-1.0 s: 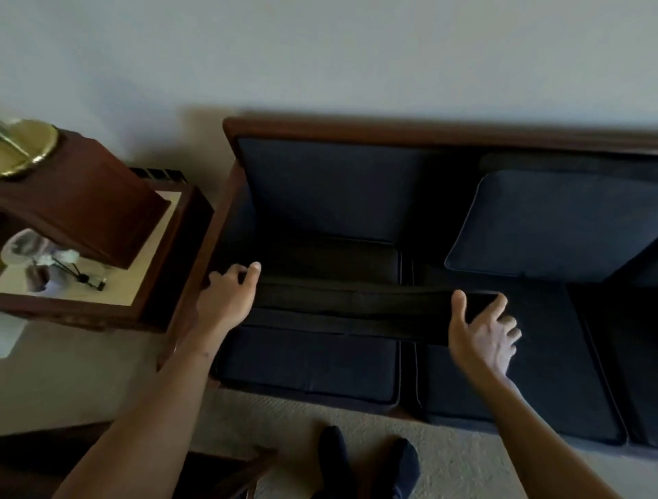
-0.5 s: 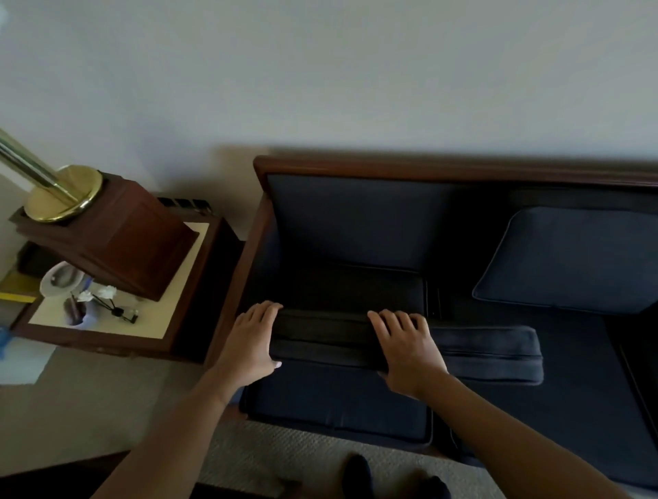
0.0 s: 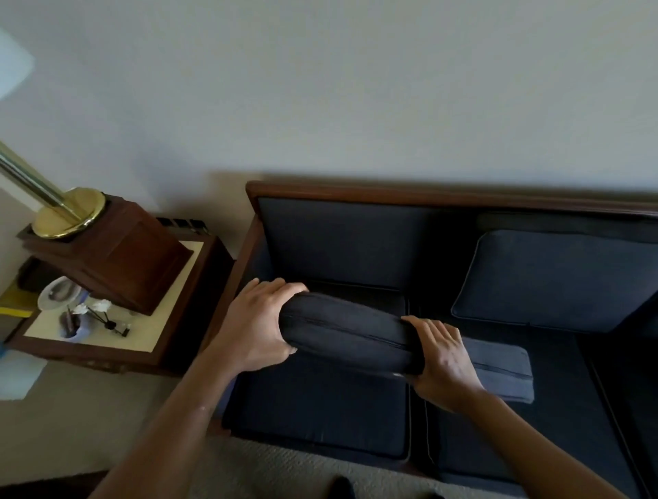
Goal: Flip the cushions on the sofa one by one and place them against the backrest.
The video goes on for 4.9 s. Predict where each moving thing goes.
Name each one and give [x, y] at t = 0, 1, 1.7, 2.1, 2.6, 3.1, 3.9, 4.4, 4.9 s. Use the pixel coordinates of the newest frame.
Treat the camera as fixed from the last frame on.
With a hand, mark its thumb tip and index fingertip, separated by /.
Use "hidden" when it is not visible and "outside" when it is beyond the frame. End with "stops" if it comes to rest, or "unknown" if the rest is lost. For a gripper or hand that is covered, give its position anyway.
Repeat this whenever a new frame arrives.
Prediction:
dark navy back cushion: [380, 348] [454, 359] [456, 361] [483, 359] [415, 362] [426, 358] [380, 331] [336, 251] [341, 246]
left hand: [295, 347]/[303, 294] [427, 376]/[415, 288] [396, 386]/[377, 335] [492, 370]/[471, 305] [540, 386]/[524, 327] [380, 324]/[363, 311] [285, 271]/[277, 268] [249, 203]/[242, 201] [267, 193]/[260, 194]
right hand: [400, 378]/[404, 321] [515, 390]/[525, 296] [451, 377]/[465, 304] [553, 384]/[564, 306] [578, 371]/[567, 337] [551, 340]/[563, 327] [494, 296]/[501, 293] [419, 209]/[429, 207] [410, 204]/[419, 201]

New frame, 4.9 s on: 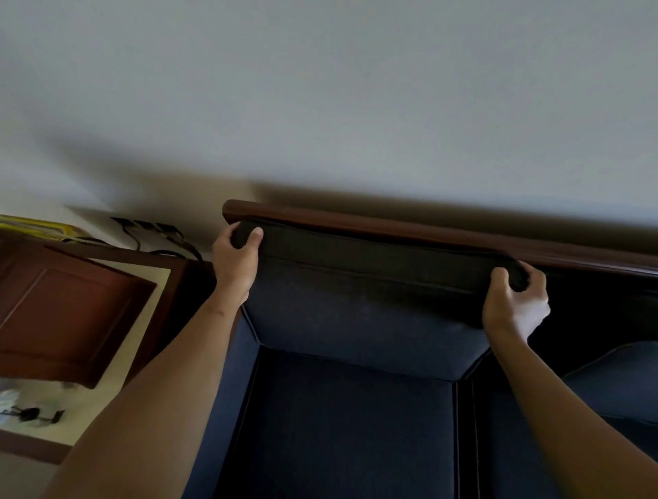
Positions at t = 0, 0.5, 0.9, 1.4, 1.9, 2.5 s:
dark navy back cushion: [370, 298] [377, 304] [348, 300] stops
dark navy back cushion: [622, 370] [622, 370] [622, 370] [622, 370] [622, 351] [588, 344]
left hand: [257, 228]/[247, 224] [298, 260]/[275, 243] [544, 349]/[543, 326] outside/[627, 302] outside/[619, 298] [596, 340]/[599, 280]
right hand: [506, 272]/[518, 262] [508, 282]/[521, 271] outside outside outside outside

